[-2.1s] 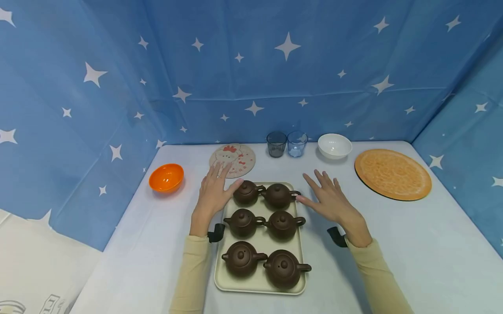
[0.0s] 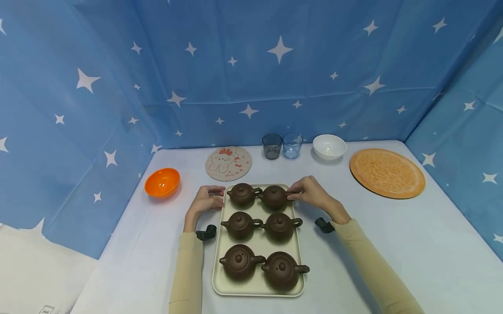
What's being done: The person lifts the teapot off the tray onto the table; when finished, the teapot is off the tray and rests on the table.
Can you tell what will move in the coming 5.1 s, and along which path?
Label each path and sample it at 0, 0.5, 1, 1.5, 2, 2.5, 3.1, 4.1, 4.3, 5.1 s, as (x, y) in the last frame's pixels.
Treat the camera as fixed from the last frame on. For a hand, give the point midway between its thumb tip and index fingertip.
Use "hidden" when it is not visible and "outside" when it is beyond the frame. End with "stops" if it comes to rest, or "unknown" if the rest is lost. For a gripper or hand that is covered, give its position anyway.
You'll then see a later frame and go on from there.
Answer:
small brown clay teapot: (274, 197) (274, 197) (293, 188) (334, 181) (347, 181) stops
right hand: (290, 197) (291, 198) (311, 187) (354, 180) (366, 180) (368, 180) (368, 179) (278, 178) (266, 181) (257, 193)

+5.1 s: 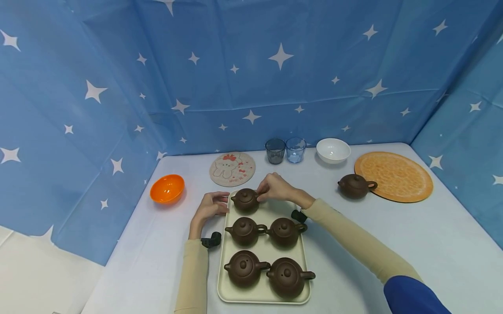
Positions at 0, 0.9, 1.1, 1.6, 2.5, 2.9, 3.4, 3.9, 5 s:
small brown clay teapot: (246, 201) (247, 201) (248, 198) (260, 184) (305, 178) (307, 181) (306, 186) stops
right hand: (260, 197) (261, 196) (262, 194) (277, 182) (322, 176) (324, 179) (323, 183) (323, 183) (304, 195)

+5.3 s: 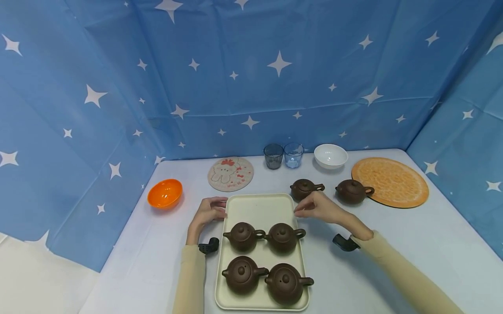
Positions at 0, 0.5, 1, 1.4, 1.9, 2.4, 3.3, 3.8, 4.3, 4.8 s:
medium brown clay teapot: (282, 237) (282, 237) (282, 237) (282, 237) (282, 237) (287, 231) (339, 218) (362, 218) (365, 220) (365, 221)
right hand: (299, 215) (301, 227) (300, 234) (300, 235) (299, 234) (306, 230) (360, 216) (383, 216) (387, 218) (386, 219)

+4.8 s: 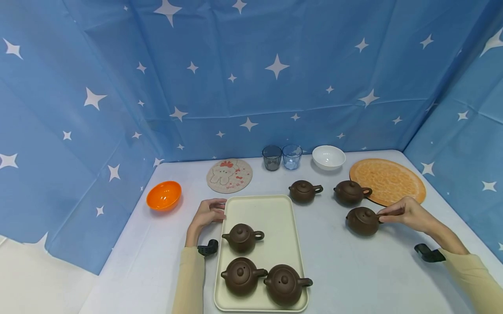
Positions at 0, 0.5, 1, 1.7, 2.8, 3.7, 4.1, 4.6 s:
right hand: (384, 220) (384, 220) (381, 210) (324, 205) (268, 230) (259, 238) stops

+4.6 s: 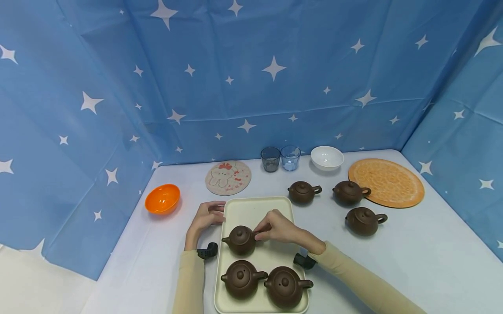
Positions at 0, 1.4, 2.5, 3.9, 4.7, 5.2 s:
medium brown clay teapot: (241, 240) (259, 228) (305, 217) (309, 221) stops
right hand: (257, 238) (276, 226) (324, 214) (328, 219) (328, 219) (328, 212)

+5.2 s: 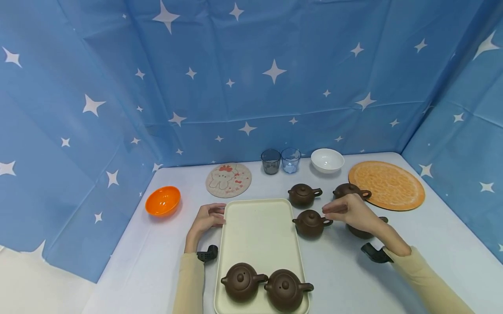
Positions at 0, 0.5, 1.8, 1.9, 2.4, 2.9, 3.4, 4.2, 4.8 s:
large brown clay teapot: (284, 290) (284, 290) (284, 289) (284, 290) (284, 290) (285, 288) (299, 276) (365, 259) (382, 261)
right hand: (329, 214) (321, 236) (308, 291) (308, 292) (306, 291) (305, 286) (321, 273) (390, 255) (408, 258)

